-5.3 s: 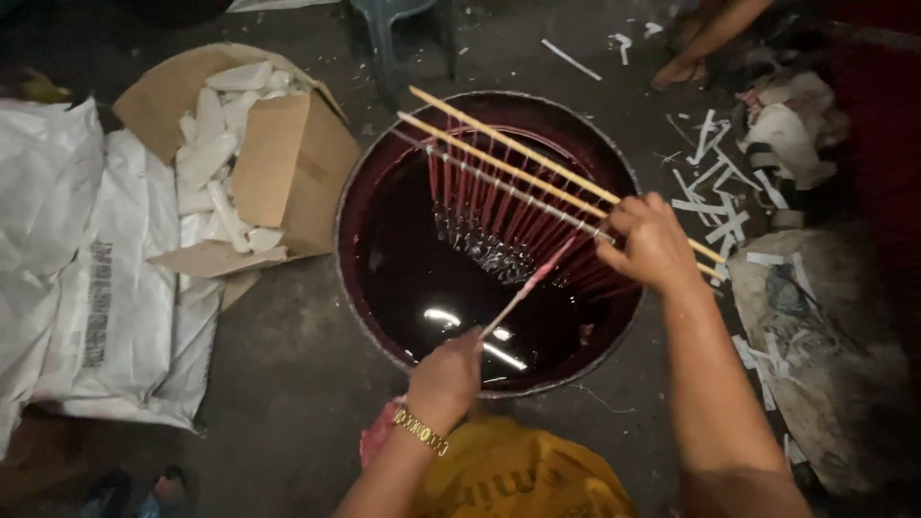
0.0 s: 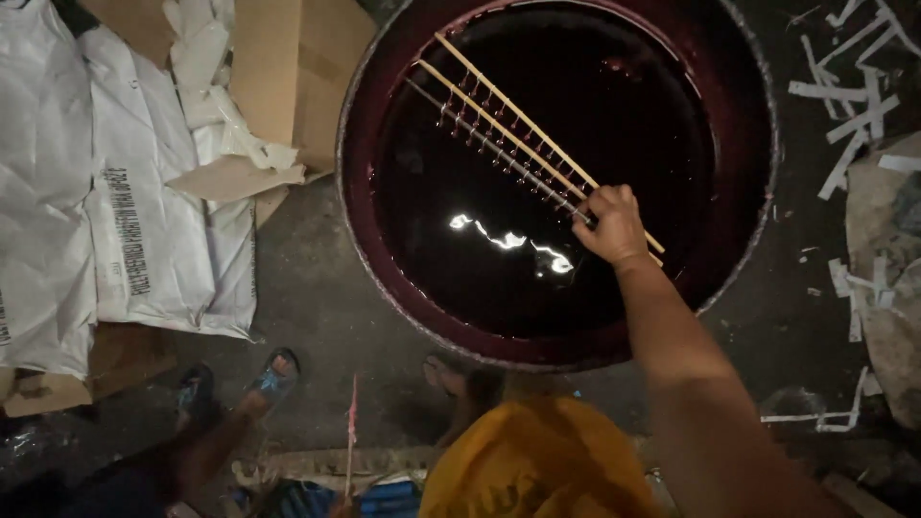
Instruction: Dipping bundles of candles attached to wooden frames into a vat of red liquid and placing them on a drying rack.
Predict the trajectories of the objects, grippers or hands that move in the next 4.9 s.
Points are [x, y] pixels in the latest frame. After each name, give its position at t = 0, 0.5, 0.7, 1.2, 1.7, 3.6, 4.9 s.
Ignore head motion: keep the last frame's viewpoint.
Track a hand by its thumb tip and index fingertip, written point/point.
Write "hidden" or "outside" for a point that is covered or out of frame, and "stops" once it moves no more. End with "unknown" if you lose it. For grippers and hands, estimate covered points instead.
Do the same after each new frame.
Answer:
thin stick with pink wax-coated tip: hidden hidden hidden [352, 424] [371, 391] outside outside
bundle of three rods with red candles (two pale, one grey): [521, 148] [544, 120] [560, 105] [577, 89] [581, 90] outside outside
right hand: [575, 218]/[583, 215] [611, 188]/[628, 181] [635, 168]/[655, 158] [652, 144]/[676, 127] [668, 119]/[670, 103] outside outside

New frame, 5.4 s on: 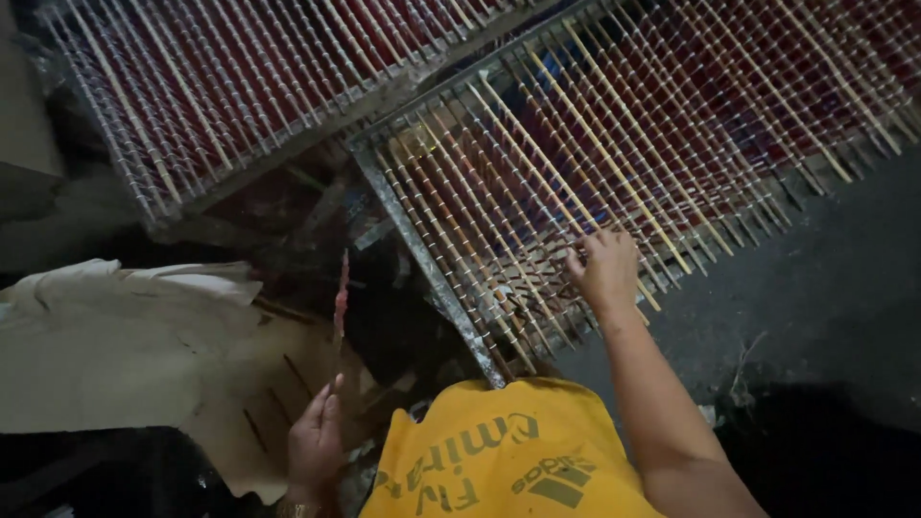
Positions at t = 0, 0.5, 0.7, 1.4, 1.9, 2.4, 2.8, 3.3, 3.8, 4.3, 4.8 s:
thin stick with pink wax-coated tip: [340, 309] [337, 323] [337, 322] [352, 306] [353, 311] [353, 315] [351, 320] [310, 321] [497, 306] [706, 449] outside
bundle of three rods with red candles (one yellow, two brown): [602, 164] [602, 164] [602, 164] [602, 164] [602, 164] [602, 164] [605, 154] [600, 156] [841, 241] outside outside
left hand: [333, 398]/[339, 379] [330, 402]/[338, 383] [332, 400]/[338, 384] [348, 390]/[352, 374] [348, 393]/[352, 377] [349, 395]/[352, 379] [347, 399]/[351, 385] [310, 412]/[317, 391] [432, 362]/[451, 342] [606, 453]/[619, 433] outside
right hand: [571, 252]/[581, 244] [561, 254]/[571, 237] [559, 255]/[569, 240] [612, 243]/[606, 232] [647, 239]/[624, 212] [653, 244]/[636, 228] [601, 231]/[614, 235] [633, 217]/[648, 223] outside outside outside

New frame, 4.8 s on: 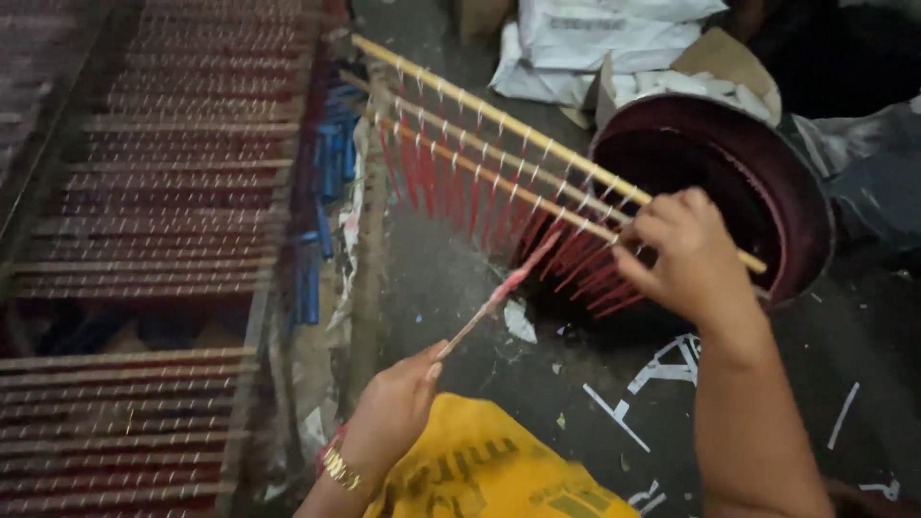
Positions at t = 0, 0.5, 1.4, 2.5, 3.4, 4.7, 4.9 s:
thin stick with pink wax-coated tip: [501, 292] [559, 163] [581, 121] [671, 213] [510, 54] [483, 78] [510, 84]
bundle of three rods with red candles (one yellow, two brown): [525, 187] [543, 181] [523, 90] [547, 122] [565, 151] [692, 150] [695, 163]
left hand: [434, 370]/[443, 345] [495, 232]/[509, 219] [478, 147]/[519, 133] [555, 194]/[597, 186] [458, 103]/[480, 95] [463, 96]/[470, 108] [492, 99]/[499, 110]
right hand: [619, 251]/[632, 247] [607, 264]/[627, 261] [553, 214]/[572, 221] [564, 237]/[581, 246] [603, 267]/[615, 267] [659, 231]/[663, 236] [654, 242]/[658, 243]

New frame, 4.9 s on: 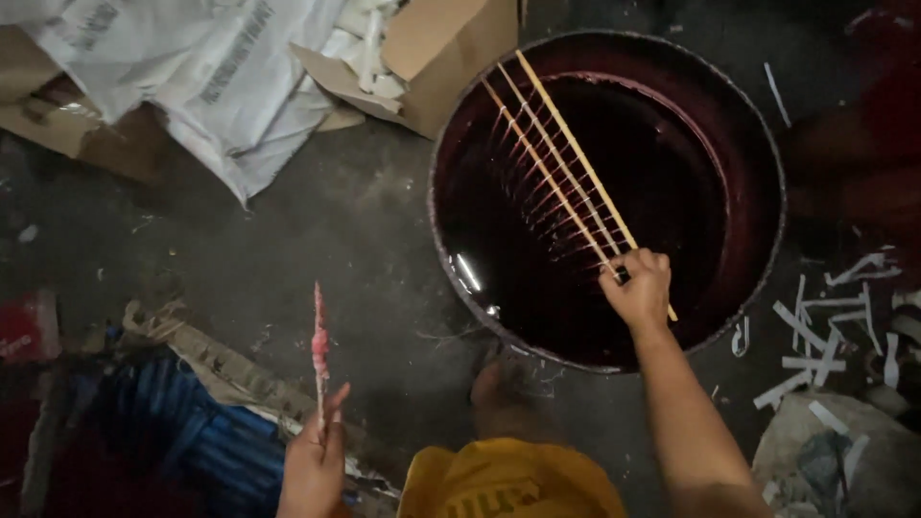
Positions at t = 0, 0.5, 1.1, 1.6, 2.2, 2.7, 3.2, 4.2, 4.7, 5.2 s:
thin stick with pink wax-coated tip: [319, 357] [333, 322] [346, 289] [496, 183] [548, 125] [450, 123] [335, 276] [318, 300] [306, 321] [295, 341]
bundle of three rods with red candles (one yellow, two brown): [564, 176] [576, 180] [593, 181] [648, 169] [686, 141] [646, 140] [579, 186] [640, 152] [672, 153] [688, 122]
left hand: [335, 415]/[348, 389] [346, 379]/[359, 354] [343, 343]/[347, 329] [443, 227]/[454, 209] [489, 182]/[497, 158] [400, 196]/[417, 175] [314, 333]/[314, 326] [298, 360]/[296, 341] unknown
right hand: [607, 270]/[612, 267] [600, 265]/[607, 263] [637, 259]/[640, 260] [708, 261]/[720, 253] [758, 251]/[785, 249] [701, 259]/[716, 256] [617, 268]/[624, 265] [691, 249]/[700, 242] [710, 239]/[728, 237] [733, 247]/[747, 241]

